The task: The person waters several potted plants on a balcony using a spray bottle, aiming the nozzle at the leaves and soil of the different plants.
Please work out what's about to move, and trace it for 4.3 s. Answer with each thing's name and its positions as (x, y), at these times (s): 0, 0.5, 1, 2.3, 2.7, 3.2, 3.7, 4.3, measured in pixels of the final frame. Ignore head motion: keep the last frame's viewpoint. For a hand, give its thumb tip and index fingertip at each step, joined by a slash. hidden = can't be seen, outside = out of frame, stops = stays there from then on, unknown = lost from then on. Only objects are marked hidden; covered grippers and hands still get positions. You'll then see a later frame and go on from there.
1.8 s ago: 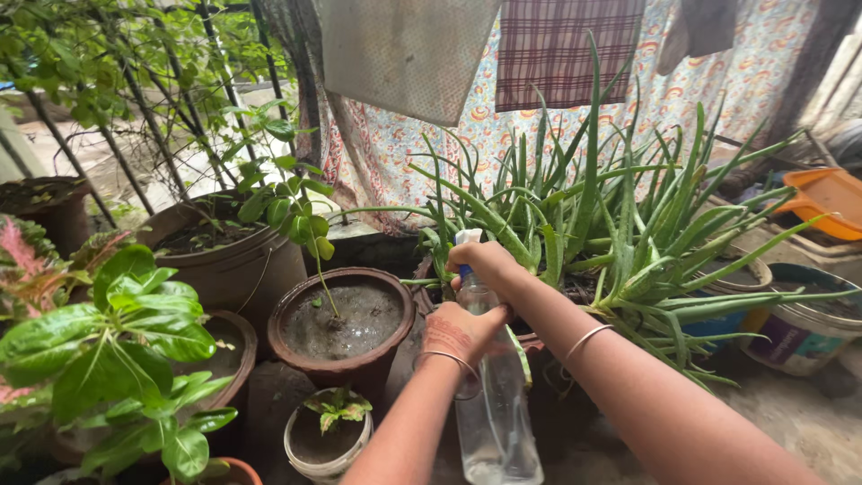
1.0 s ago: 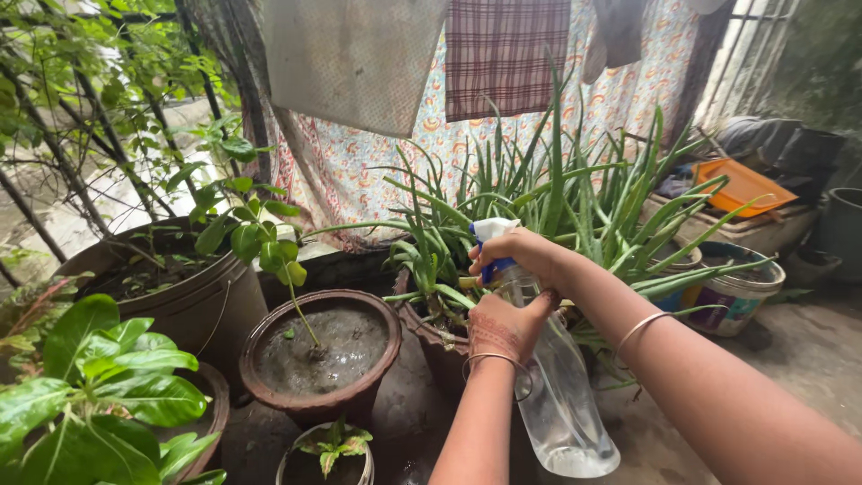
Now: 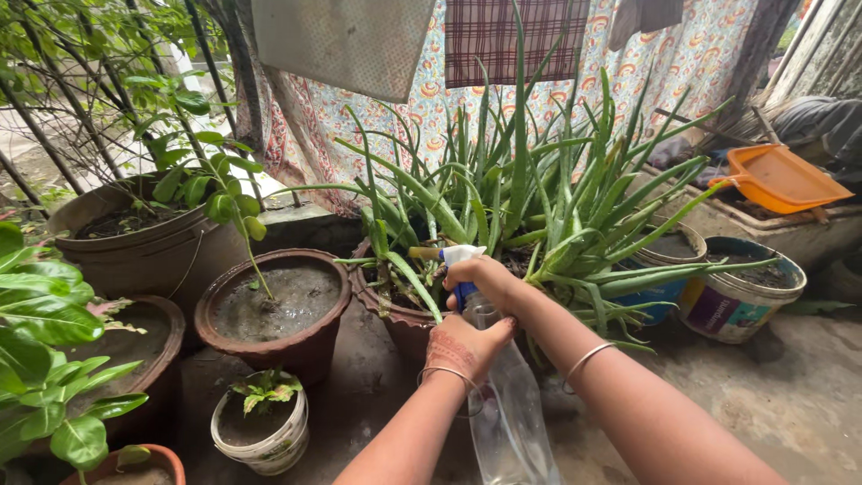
clear plastic spray bottle: (501, 379) (544, 372) (582, 360) (575, 327) (600, 319) (582, 319) (577, 330) (557, 339)
left hand: (515, 323)/(468, 318) (558, 308)/(515, 312) (604, 297)/(546, 298) (608, 275)/(589, 286) (633, 262)/(630, 277) (616, 269)/(606, 281) (608, 266)/(611, 276) (594, 279)/(593, 293)
right hand: (450, 279)/(448, 279) (486, 265)/(486, 269) (524, 246)/(524, 253) (556, 207)/(554, 214) (595, 192)/(596, 208) (580, 216)/(586, 201) (586, 219)/(586, 227) (578, 233)/(575, 244)

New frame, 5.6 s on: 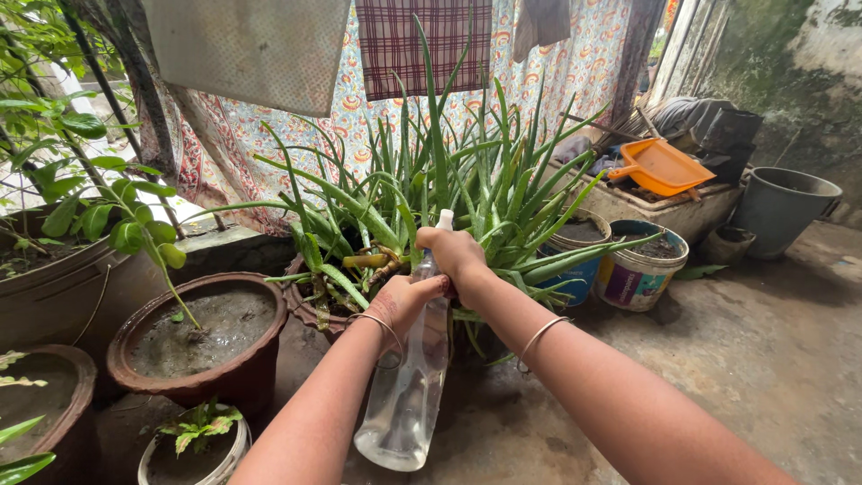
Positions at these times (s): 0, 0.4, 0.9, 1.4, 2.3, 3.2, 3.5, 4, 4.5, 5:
clear plastic spray bottle: (419, 348) (428, 344) (461, 334) (478, 331) (445, 334) (425, 343) (411, 345) (405, 352) (384, 360) (393, 365)
left hand: (443, 282)/(446, 297) (460, 282)/(453, 295) (493, 274)/(488, 289) (506, 274)/(501, 287) (475, 274)/(460, 292) (452, 277)/(437, 296) (435, 272)/(434, 283) (432, 285)/(413, 272) (408, 291)/(394, 306) (420, 295)/(414, 297)
right hand: (424, 238)/(431, 253) (434, 239)/(432, 247) (464, 232)/(462, 236) (475, 231)/(473, 235) (441, 227)/(440, 231) (414, 235)/(415, 238) (392, 237)/(394, 242) (385, 240)/(385, 244) (367, 248)/(364, 252) (378, 256)/(377, 260)

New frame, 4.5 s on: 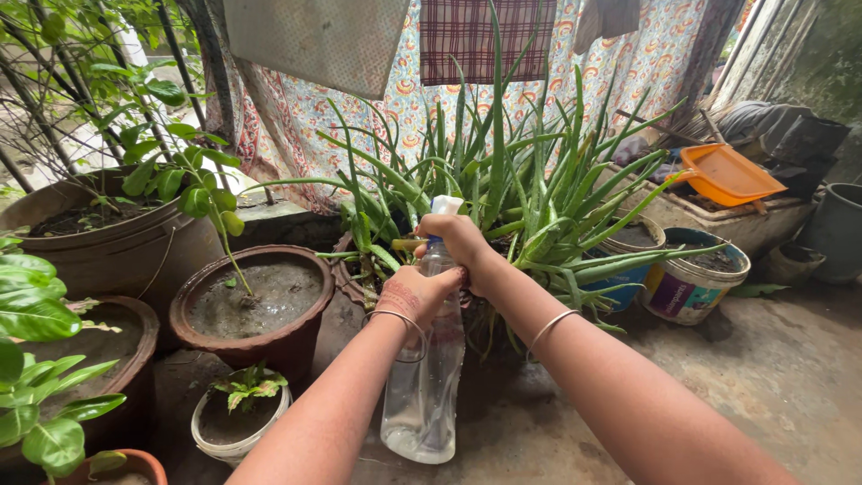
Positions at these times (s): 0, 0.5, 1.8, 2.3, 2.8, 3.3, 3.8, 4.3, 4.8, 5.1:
clear plastic spray bottle: (431, 339) (439, 346) (556, 337) (593, 341) (610, 348) (608, 345) (619, 346) (602, 336) (651, 345) (686, 355)
left hand: (461, 275)/(443, 289) (472, 279)/(463, 282) (597, 277)/(569, 289) (637, 284)/(597, 297) (646, 291)/(611, 304) (648, 292)/(613, 302) (661, 297)/(621, 304) (656, 290)/(613, 293) (706, 291)/(644, 294) (734, 290)/(677, 299)
right hand: (423, 228)/(419, 233) (433, 237)/(430, 241) (553, 228)/(550, 233) (587, 233)/(582, 239) (598, 244)/(591, 250) (602, 246)/(597, 248) (608, 246)/(604, 254) (607, 234)/(601, 237) (638, 238)/(631, 242) (654, 242)/(644, 247)

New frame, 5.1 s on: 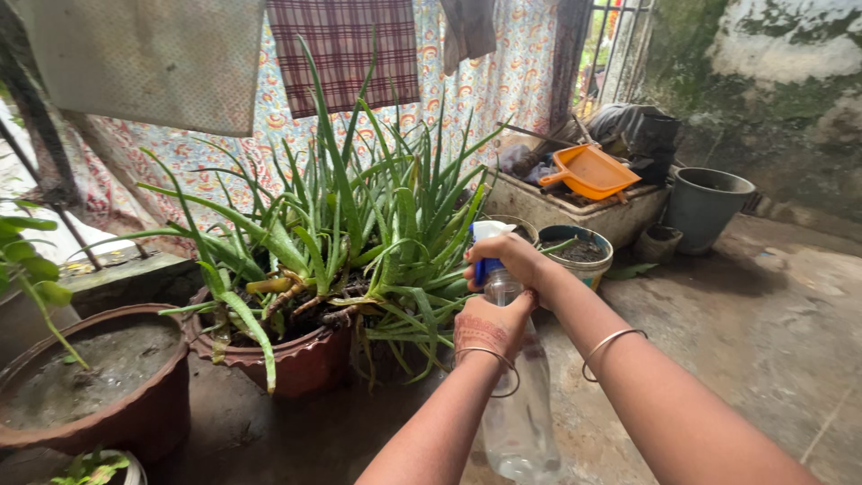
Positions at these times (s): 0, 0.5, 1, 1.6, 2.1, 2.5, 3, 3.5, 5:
clear plastic spray bottle: (510, 361) (538, 363) (458, 351) (412, 347) (392, 343) (377, 344) (368, 354) (348, 363) (231, 317)
left hand: (534, 293)/(503, 307) (555, 292)/(526, 307) (481, 289)/(462, 299) (435, 288)/(423, 300) (419, 287)/(405, 297) (404, 290)/(388, 299) (387, 294)/(377, 305) (368, 303)/(360, 312) (257, 274)/(275, 279)
right hand: (473, 255)/(470, 259) (492, 257)/(491, 259) (435, 244)/(433, 248) (394, 240)/(393, 245) (383, 234)/(382, 242) (371, 238)/(369, 243) (350, 249)/(350, 252) (324, 257)/(326, 263) (172, 232)/(201, 207)

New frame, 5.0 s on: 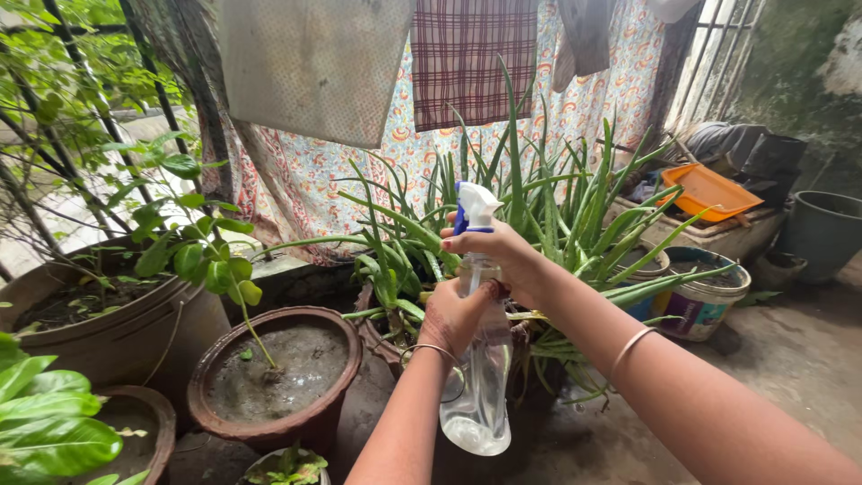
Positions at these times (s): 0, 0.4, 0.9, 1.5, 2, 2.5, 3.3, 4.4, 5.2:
clear plastic spray bottle: (478, 327) (465, 345) (432, 365) (419, 327) (416, 345) (400, 363) (375, 388) (441, 379) (489, 362)
left hand: (494, 286)/(494, 291) (472, 289)/(472, 301) (444, 304)/(445, 314) (427, 281)/(426, 321) (418, 287)/(413, 325) (397, 301)/(394, 343) (374, 314)/(373, 349) (432, 304)/(430, 341) (483, 290)/(472, 325)
right hand: (454, 244)/(452, 221) (433, 255)/(433, 256) (411, 265)/(411, 269) (395, 235)/(394, 233) (391, 251)/(395, 253) (371, 270)/(374, 273) (351, 295)/(347, 298) (406, 290)/(400, 296) (456, 276)/(451, 281)

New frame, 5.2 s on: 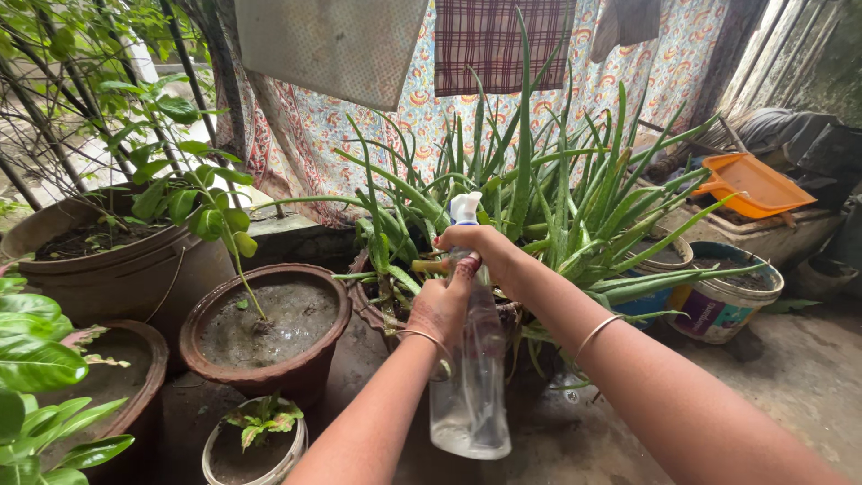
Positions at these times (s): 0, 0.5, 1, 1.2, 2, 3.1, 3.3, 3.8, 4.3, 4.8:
clear plastic spray bottle: (470, 333) (499, 332) (533, 325) (535, 325) (569, 319) (521, 301) (504, 306) (464, 316) (435, 312) (395, 300)
left hand: (472, 259)/(463, 294) (499, 255)/(491, 280) (535, 247)/(523, 291) (544, 250)/(524, 288) (574, 242)/(558, 285) (538, 233)/(516, 272) (521, 238)/(500, 277) (477, 247)/(463, 284) (447, 246)/(438, 278) (409, 235)/(401, 267)
right hand: (444, 241)/(442, 247) (470, 240)/(462, 245) (509, 233)/(505, 237) (517, 230)/(511, 234) (553, 225)/(546, 228) (504, 207)/(501, 208) (488, 214)/(481, 207) (445, 224)/(438, 218) (413, 221)/(405, 209) (372, 208)/(367, 195)

